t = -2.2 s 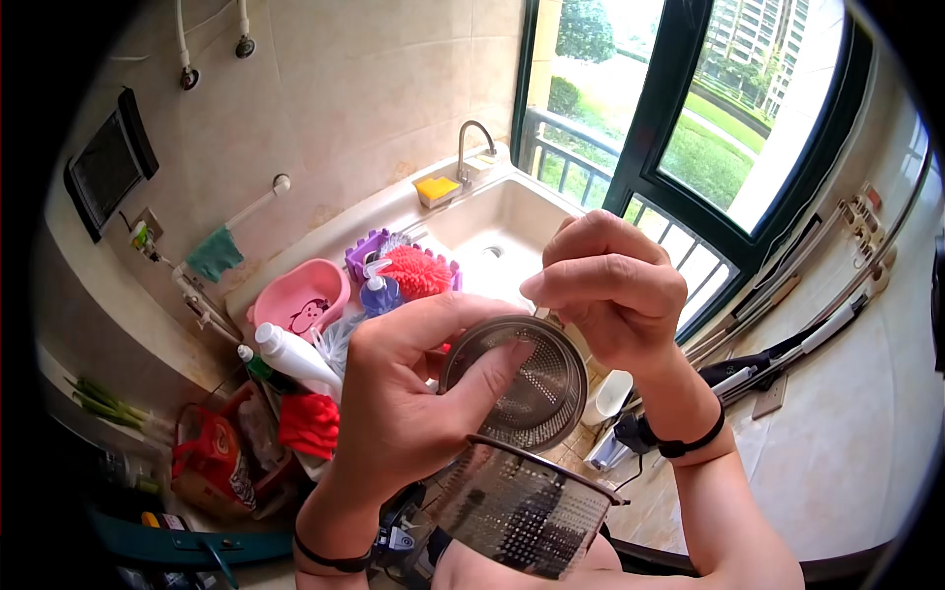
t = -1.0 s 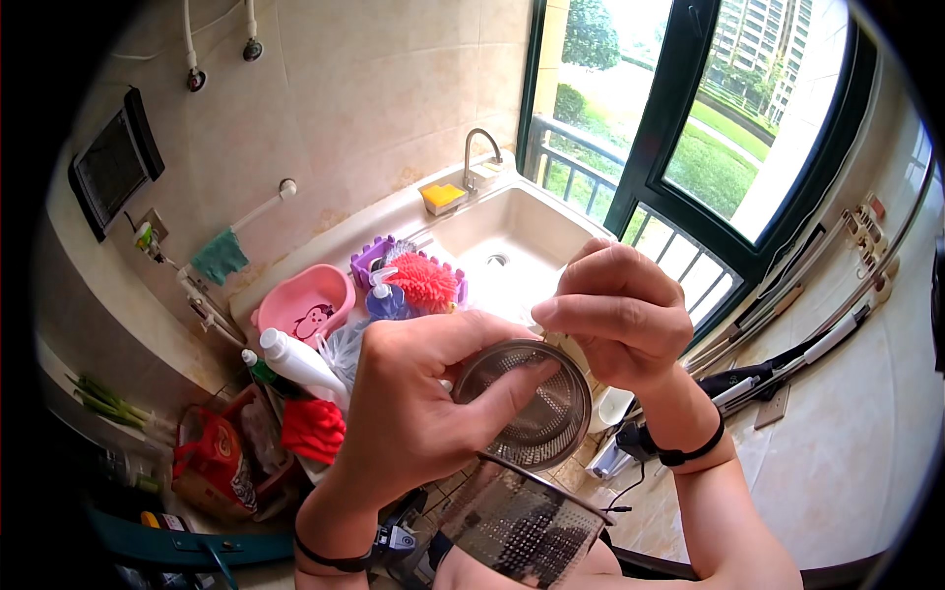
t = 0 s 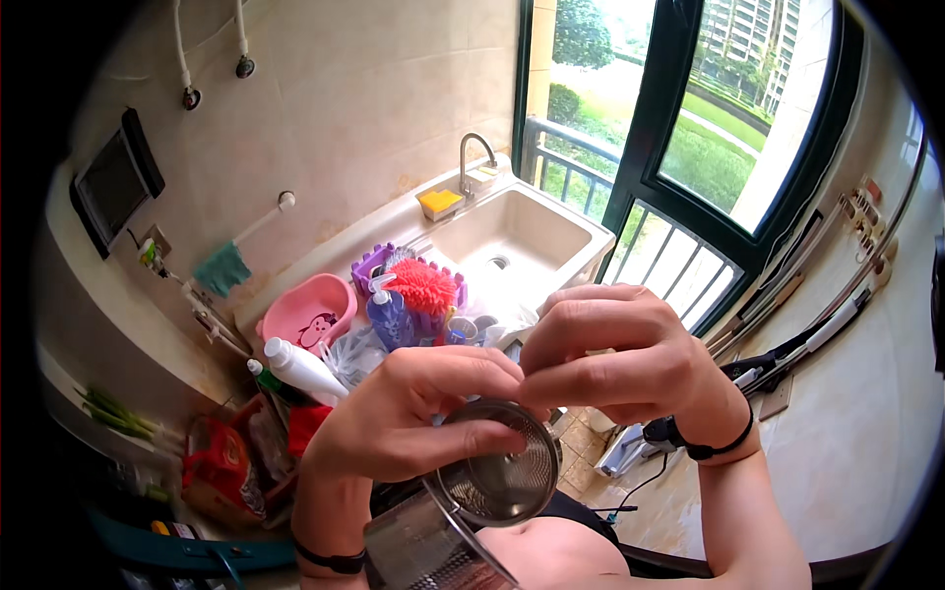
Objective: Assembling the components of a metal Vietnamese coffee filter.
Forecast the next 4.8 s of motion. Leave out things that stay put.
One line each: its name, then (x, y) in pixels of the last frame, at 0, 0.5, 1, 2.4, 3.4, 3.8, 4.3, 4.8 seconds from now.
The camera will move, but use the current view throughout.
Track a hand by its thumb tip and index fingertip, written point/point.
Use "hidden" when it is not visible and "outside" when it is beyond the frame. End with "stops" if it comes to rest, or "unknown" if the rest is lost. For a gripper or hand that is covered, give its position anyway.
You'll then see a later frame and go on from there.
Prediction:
hinged perforated metal filter: (480, 499) (471, 498) (500, 447) (497, 411) (474, 500) (474, 481) (462, 497) (450, 507)
left hand: (516, 440)/(542, 406) (502, 447)/(511, 425) (481, 371)/(488, 351) (458, 385)/(470, 368) (497, 424)/(514, 412) (505, 424)/(519, 415) (487, 434)/(510, 409) (491, 443)/(512, 418)
right hand: (553, 399)/(523, 382) (542, 418)/(524, 405) (542, 399)/(537, 382) (530, 445)/(518, 438) (516, 396)/(509, 402) (522, 396)/(517, 391) (522, 423)/(511, 407) (530, 417)/(521, 400)

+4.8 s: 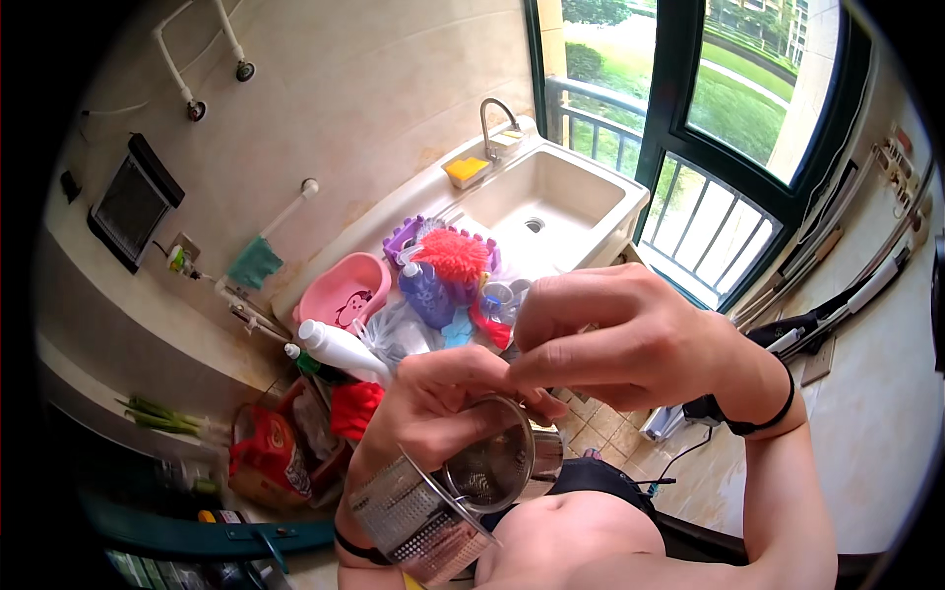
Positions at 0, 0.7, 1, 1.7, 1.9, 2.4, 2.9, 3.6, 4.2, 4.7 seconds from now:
hinged perforated metal filter: (462, 479) (486, 467) (468, 448) (483, 481) (480, 486) (478, 461) (476, 477) (512, 464) (508, 476) (512, 486)
left hand: (510, 412)/(529, 385) (510, 385)/(522, 348) (505, 376)/(508, 339) (490, 397)/(509, 371) (498, 402)/(518, 376) (498, 382)/(507, 360) (489, 393)/(493, 366) (504, 394)/(501, 364) (486, 394)/(478, 368) (495, 428)/(472, 371)
right hand: (545, 383)/(531, 366) (534, 351)/(514, 350) (514, 350)/(501, 345) (526, 388)/(497, 378) (516, 362)/(496, 370) (518, 348)/(508, 353) (524, 376)/(496, 359) (516, 362)/(515, 349) (510, 367)/(495, 348) (499, 357)/(477, 347)

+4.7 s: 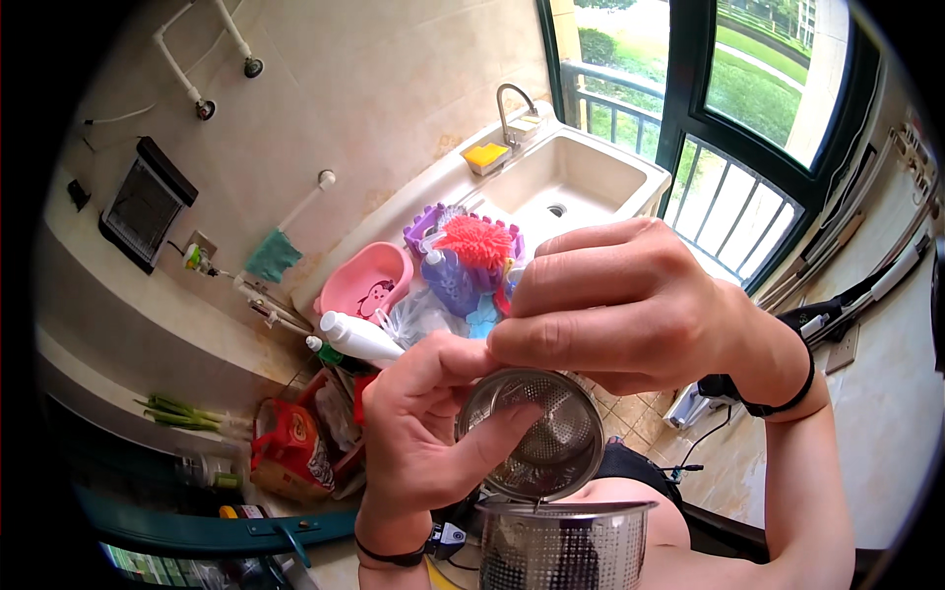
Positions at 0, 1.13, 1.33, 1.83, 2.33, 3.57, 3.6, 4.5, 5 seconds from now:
hinged perforated metal filter: (546, 481) (538, 448) (537, 448) (532, 452) (515, 463) (493, 483) (495, 482) (510, 494) (498, 515)
left hand: (528, 420)/(504, 361) (515, 353)/(474, 306) (508, 348)/(473, 309) (505, 343)/(472, 318) (492, 345)/(464, 324) (498, 368)/(462, 345) (498, 369)/(462, 346) (519, 409)/(486, 368) (521, 440)/(515, 396)
right hand: (532, 346)/(510, 336) (527, 282)/(485, 269) (517, 293)/(484, 269) (518, 313)/(490, 275) (523, 323)/(490, 284) (534, 332)/(503, 328) (535, 333)/(503, 328) (544, 360)/(522, 347) (554, 395)/(549, 382)

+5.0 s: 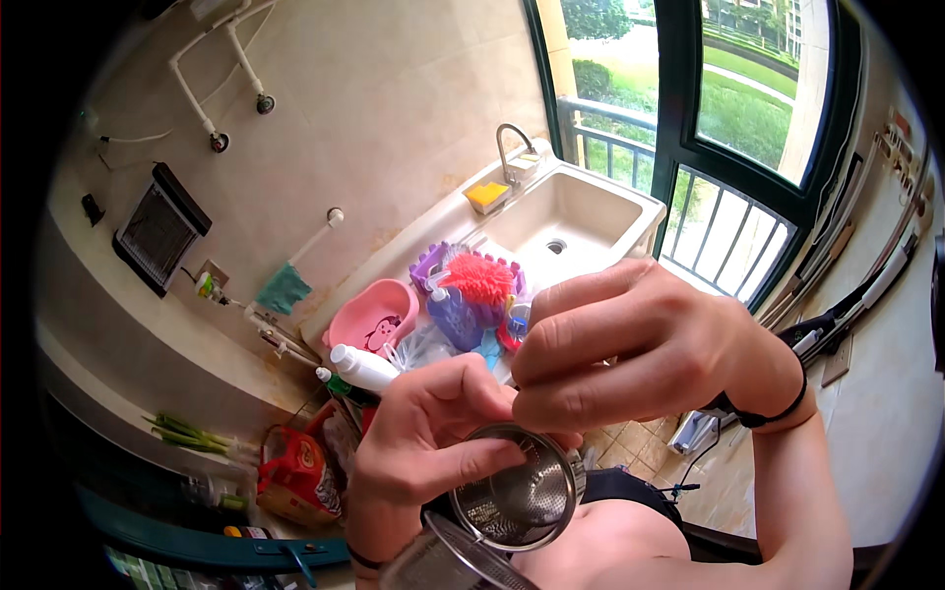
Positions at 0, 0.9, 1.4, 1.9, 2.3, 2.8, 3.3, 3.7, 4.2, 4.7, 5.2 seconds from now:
hinged perforated metal filter: (499, 516) (544, 465) (534, 413) (531, 411) (518, 384) (519, 326) (513, 336) (516, 374) (467, 431) (433, 452) (481, 410)
left hand: (519, 453)/(513, 414) (528, 395)/(506, 397) (511, 383)/(494, 380) (504, 387)/(508, 372) (498, 379)/(481, 356) (535, 399)/(544, 366) (505, 375)/(513, 364) (508, 399)/(515, 382) (473, 458)/(477, 441) (455, 482)/(448, 463) (518, 436)/(508, 421)
right hand: (545, 411)/(541, 400) (557, 388)/(548, 369) (557, 408)/(549, 397) (558, 406)/(559, 372) (552, 408)/(549, 403) (548, 376)/(570, 367) (541, 408)/(534, 397) (549, 401)/(535, 368) (496, 452)/(479, 435) (464, 467)/(450, 459) (516, 418)/(505, 403)

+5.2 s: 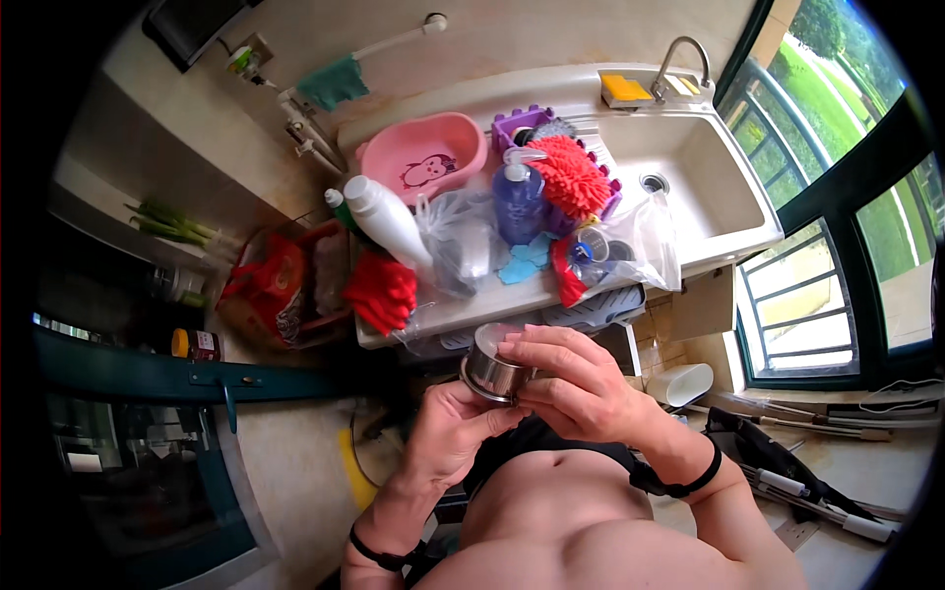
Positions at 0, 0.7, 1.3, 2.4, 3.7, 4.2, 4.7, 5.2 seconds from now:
hinged perforated metal filter: (498, 363) (539, 345) (490, 340) (495, 320) (527, 314) (537, 334) stops
left hand: (518, 415)/(519, 392) (560, 396)/(567, 364) (522, 386)/(518, 360) (513, 371)/(522, 352) (522, 368)/(530, 362) (529, 380)/(540, 370) (530, 383)/(537, 368) (539, 379)/(540, 370)
right hand: (530, 397)/(530, 382) (574, 384)/(578, 373) (529, 377)/(532, 370) (540, 366)/(549, 345) (544, 371)/(547, 304) (552, 384)/(528, 321) stops

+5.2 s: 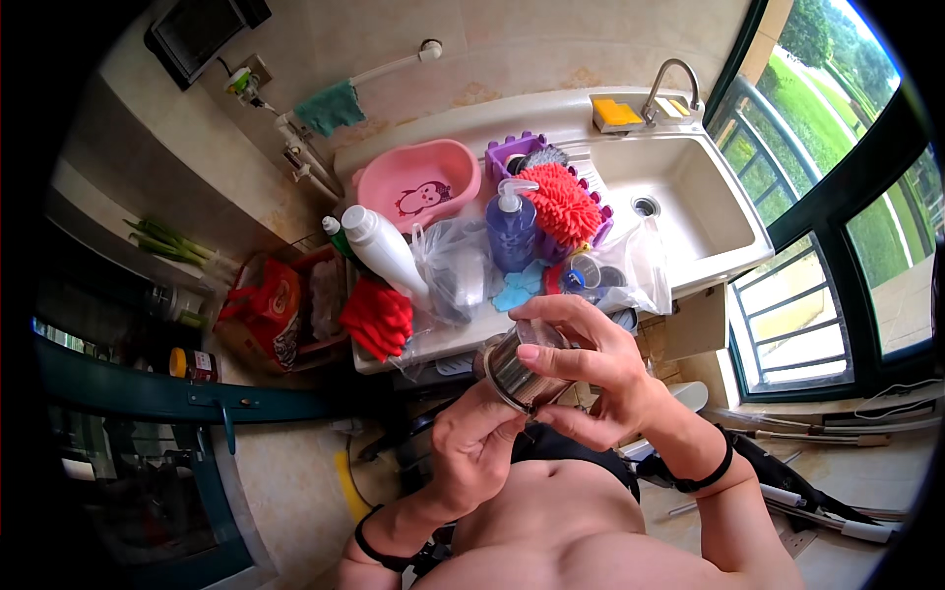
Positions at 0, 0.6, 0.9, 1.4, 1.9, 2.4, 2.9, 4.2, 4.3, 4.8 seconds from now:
hinged perforated metal filter: (523, 369) (512, 366) (510, 366) (512, 366) (507, 373) (505, 375) (502, 378) (510, 359) (510, 360) (490, 332)
left hand: (529, 406)/(530, 397) (510, 402)/(523, 391) (511, 401)/(519, 391) (507, 397)/(511, 391) (499, 397)/(513, 383) (493, 404)/(515, 388) (491, 404)/(510, 392) (517, 417)/(522, 400) (518, 424)/(526, 392) (477, 376)/(509, 350)
right hand: (541, 406)/(516, 352) (523, 406)/(502, 345) (518, 407)/(498, 342) (516, 409)/(494, 344) (511, 406)/(491, 342) (511, 404)/(491, 343) (518, 408)/(490, 344) (528, 415)/(485, 342) (528, 409)/(484, 334) (547, 387)/(589, 290)

